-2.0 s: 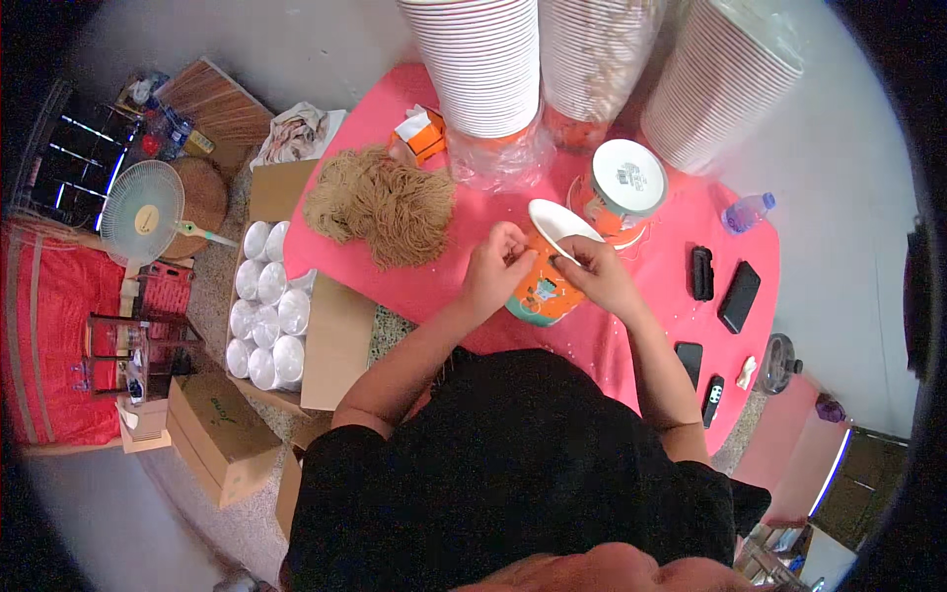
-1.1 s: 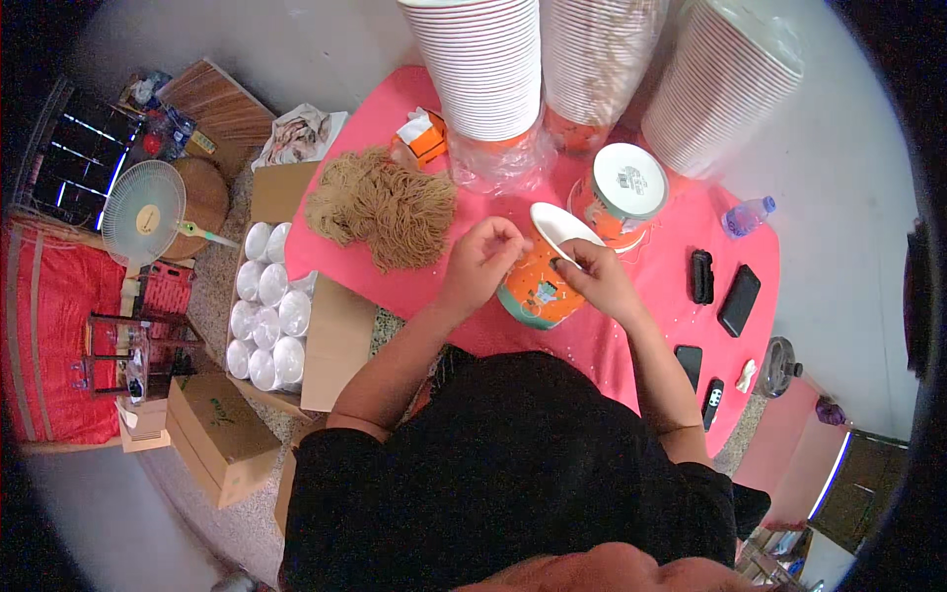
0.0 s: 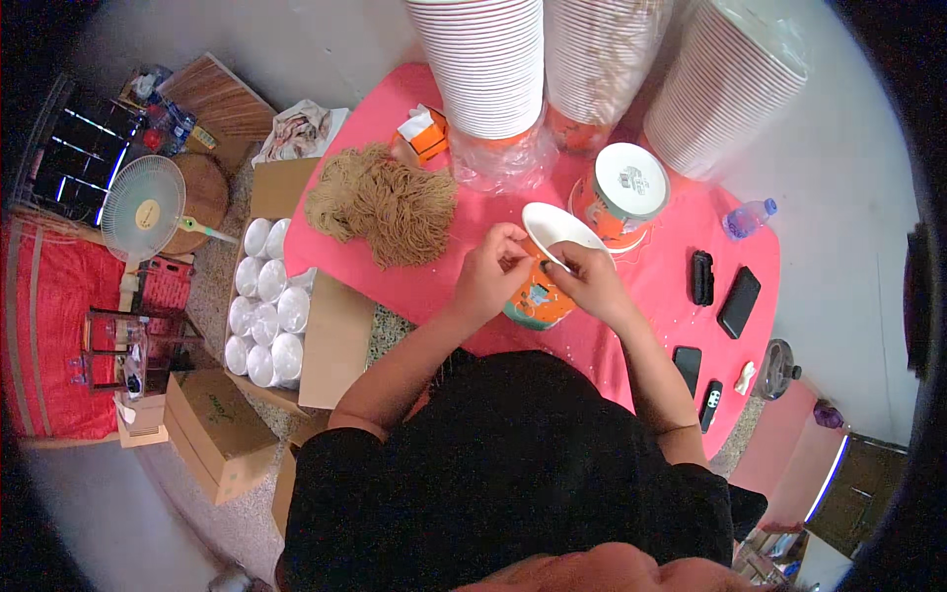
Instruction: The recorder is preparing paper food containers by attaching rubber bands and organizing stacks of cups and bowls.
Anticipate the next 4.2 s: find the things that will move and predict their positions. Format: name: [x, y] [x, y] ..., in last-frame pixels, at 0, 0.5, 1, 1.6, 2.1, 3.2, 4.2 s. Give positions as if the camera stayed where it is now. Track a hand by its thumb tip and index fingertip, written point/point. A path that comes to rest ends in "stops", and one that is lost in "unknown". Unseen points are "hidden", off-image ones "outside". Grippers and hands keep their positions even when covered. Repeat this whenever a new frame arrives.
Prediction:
orange Halloween paper bucket: [550, 274] [550, 273] [546, 273] [554, 297] [571, 296] [603, 302] [602, 313]
piece of tan twine: [524, 252] [522, 259] [515, 270] [511, 304] [537, 298] [612, 269] [543, 301]
left hand: [528, 260]/[521, 237] [525, 264]/[513, 243] [514, 275]/[505, 254] [506, 312]/[510, 299] [499, 320]/[513, 289] [504, 280]/[511, 266] [514, 256]/[518, 253]
right hand: [550, 267]/[550, 259] [543, 274]/[540, 262] [532, 285]/[525, 279] [515, 319]/[511, 317] [585, 296]/[590, 296] [770, 254]/[763, 243] [573, 322]/[579, 322]

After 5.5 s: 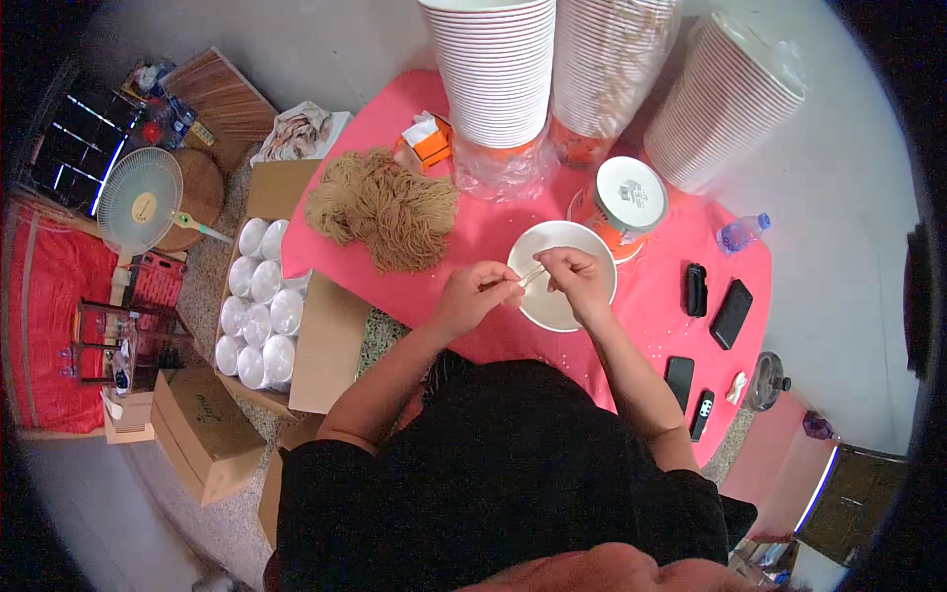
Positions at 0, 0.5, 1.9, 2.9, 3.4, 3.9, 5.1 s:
left hand: [512, 283]/[517, 282] [526, 269]/[528, 262] [510, 288]/[510, 284] [519, 278]/[518, 276] [511, 268]/[512, 272] [508, 268]/[511, 271] [517, 274]/[516, 270]
right hand: [548, 254]/[536, 253] [551, 262]/[544, 261] [557, 273]/[560, 268] [529, 272]/[529, 284] [521, 279]/[522, 278] [529, 273]/[528, 269] [531, 293]/[531, 290]

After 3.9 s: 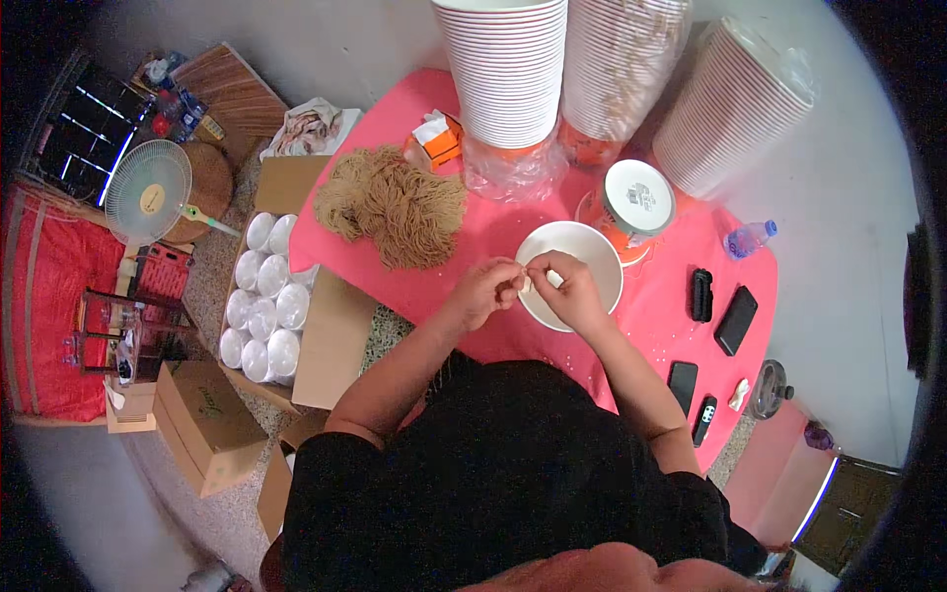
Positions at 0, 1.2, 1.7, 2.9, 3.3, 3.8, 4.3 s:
orange Halloween paper bucket: [568, 278] [568, 278] [568, 278] [570, 269] [568, 270] [569, 268] [585, 248]
piece of tan twine: [527, 280] [534, 281] [545, 250] [562, 258] [564, 275] [581, 266] [600, 246]
left hand: [515, 268]/[518, 270] [524, 274]/[523, 269] [516, 285]/[514, 283] [533, 286]/[542, 296] [523, 308]/[527, 308] [533, 300]/[535, 291] [521, 296]/[532, 279]
right hand: [536, 273]/[535, 269] [538, 293]/[538, 289] [570, 233]/[564, 241] [626, 197]/[615, 206] [557, 293]/[555, 271] [585, 280]/[584, 279] [581, 291]/[583, 285]

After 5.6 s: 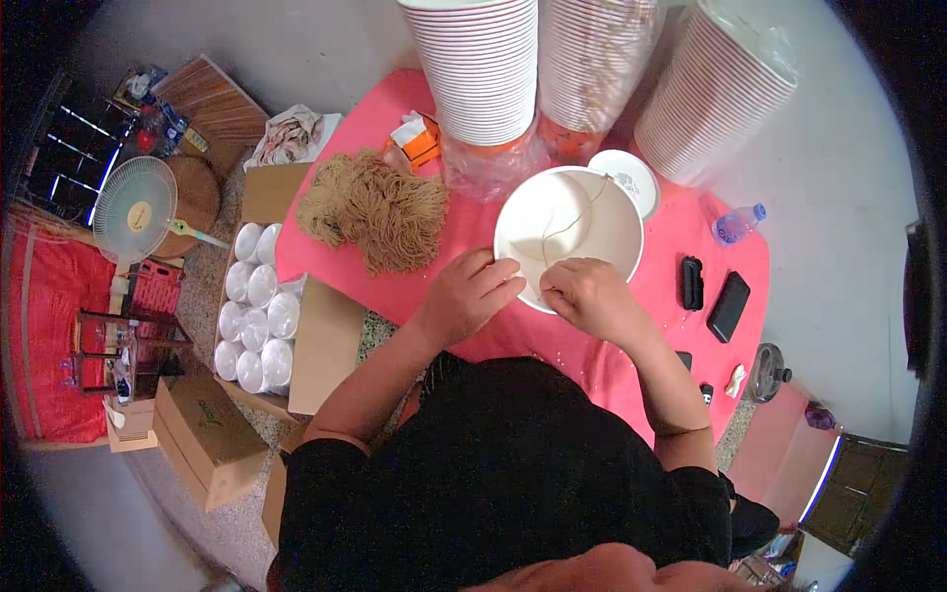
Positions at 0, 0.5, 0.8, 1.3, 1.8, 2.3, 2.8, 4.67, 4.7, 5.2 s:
orange Halloween paper bucket: [567, 241] [559, 243] [553, 251] stops
piece of tan twine: [567, 228] [565, 238] [540, 274] [513, 282] [524, 252] [536, 260] [530, 268] [528, 273] stops
left hand: [504, 297]/[518, 280] [507, 282]/[517, 266] [506, 287]/[508, 283] [454, 231]/[461, 233] [524, 271]/[527, 276] [517, 269]/[518, 272] [523, 274]/[529, 275] [514, 271]/[519, 274] [515, 271]/[519, 274] [510, 276]/[507, 273]
right hand: [552, 295]/[558, 290] [542, 305]/[541, 297] [522, 294]/[523, 287] [554, 292]/[548, 274] [526, 244]/[519, 232] [548, 260]/[551, 256] [539, 267]/[540, 262] [538, 274]/[539, 274] [539, 274]/[540, 274] [535, 282]/[540, 279]

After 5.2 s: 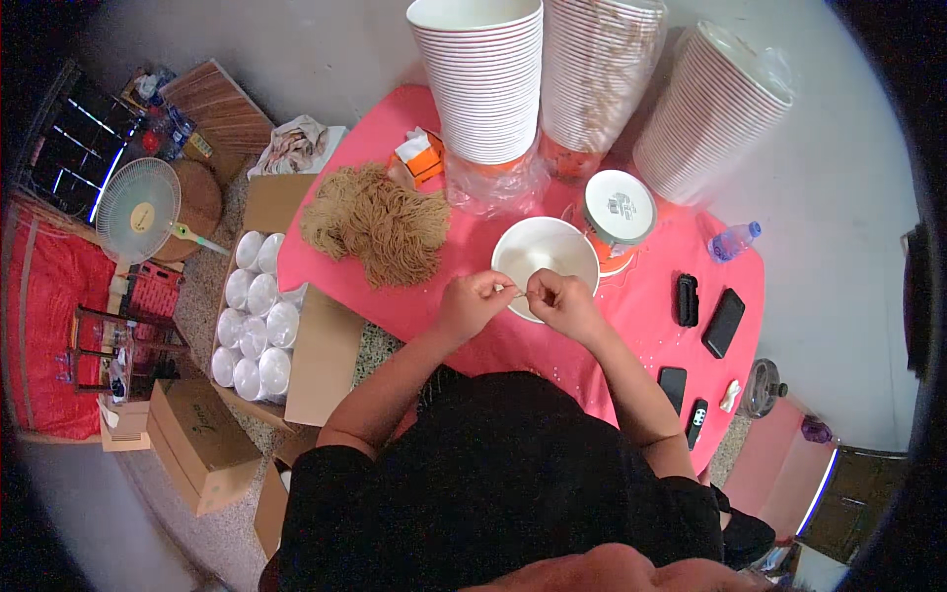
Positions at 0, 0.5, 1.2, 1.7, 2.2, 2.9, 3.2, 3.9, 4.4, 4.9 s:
orange Halloween paper bucket: [545, 271] [545, 271] [545, 271] [545, 271] [550, 278] [546, 296] [594, 283] [607, 218] stops
piece of tan twine: [522, 293] [523, 288] [530, 292] [542, 261] [552, 279] [569, 273] hidden hidden hidden hidden
left hand: [508, 292]/[506, 289] [503, 294]/[503, 291] [522, 297]/[519, 290] [499, 294]/[497, 290] [495, 290]/[507, 258] [484, 286]/[491, 271] [491, 277]/[493, 268] [492, 311]/[494, 310] [484, 205]/[465, 175] [488, 62]/[421, 25]
right hand: [533, 298]/[538, 295] [539, 289]/[542, 287] [541, 298]/[541, 291] [594, 241]/[596, 233] [602, 270]/[605, 266] [598, 354]/[596, 299] [661, 279]/[669, 289] [653, 211]/[645, 229] [613, 143]/[625, 130] [486, 40]/[506, 39]

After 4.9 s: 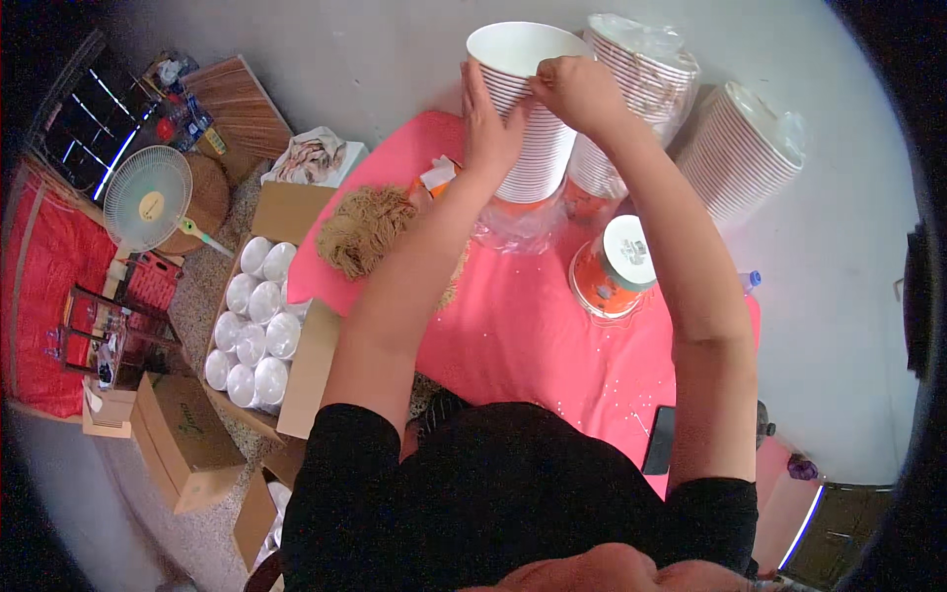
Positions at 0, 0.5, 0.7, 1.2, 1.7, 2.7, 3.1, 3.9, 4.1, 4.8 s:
orange Halloween paper bucket: [527, 52] [525, 38] [526, 26] [556, 330] [564, 330] [566, 317] [561, 316] [560, 318] [560, 317] [560, 337]
piece of tan twine: hidden hidden hidden hidden [487, 289] [498, 289] [538, 315] [536, 320] [539, 328] [541, 337]
left hand: [529, 104]/[471, 58] [532, 100]/[480, 57] [515, 104]/[473, 64] [447, 257]/[445, 256] [520, 296]/[514, 293] [555, 299]/[552, 292] [535, 316]/[531, 312] [534, 319]/[531, 314] [531, 328]/[527, 324] [528, 364]/[546, 336]
right hand: [531, 83]/[549, 84] [541, 49]/[560, 45] outside [597, 332]/[602, 324] [606, 335]/[610, 329] [562, 334]/[558, 324] [554, 322]/[551, 314] [550, 325]/[545, 316] [546, 329]/[537, 325] [561, 338]/[563, 337]

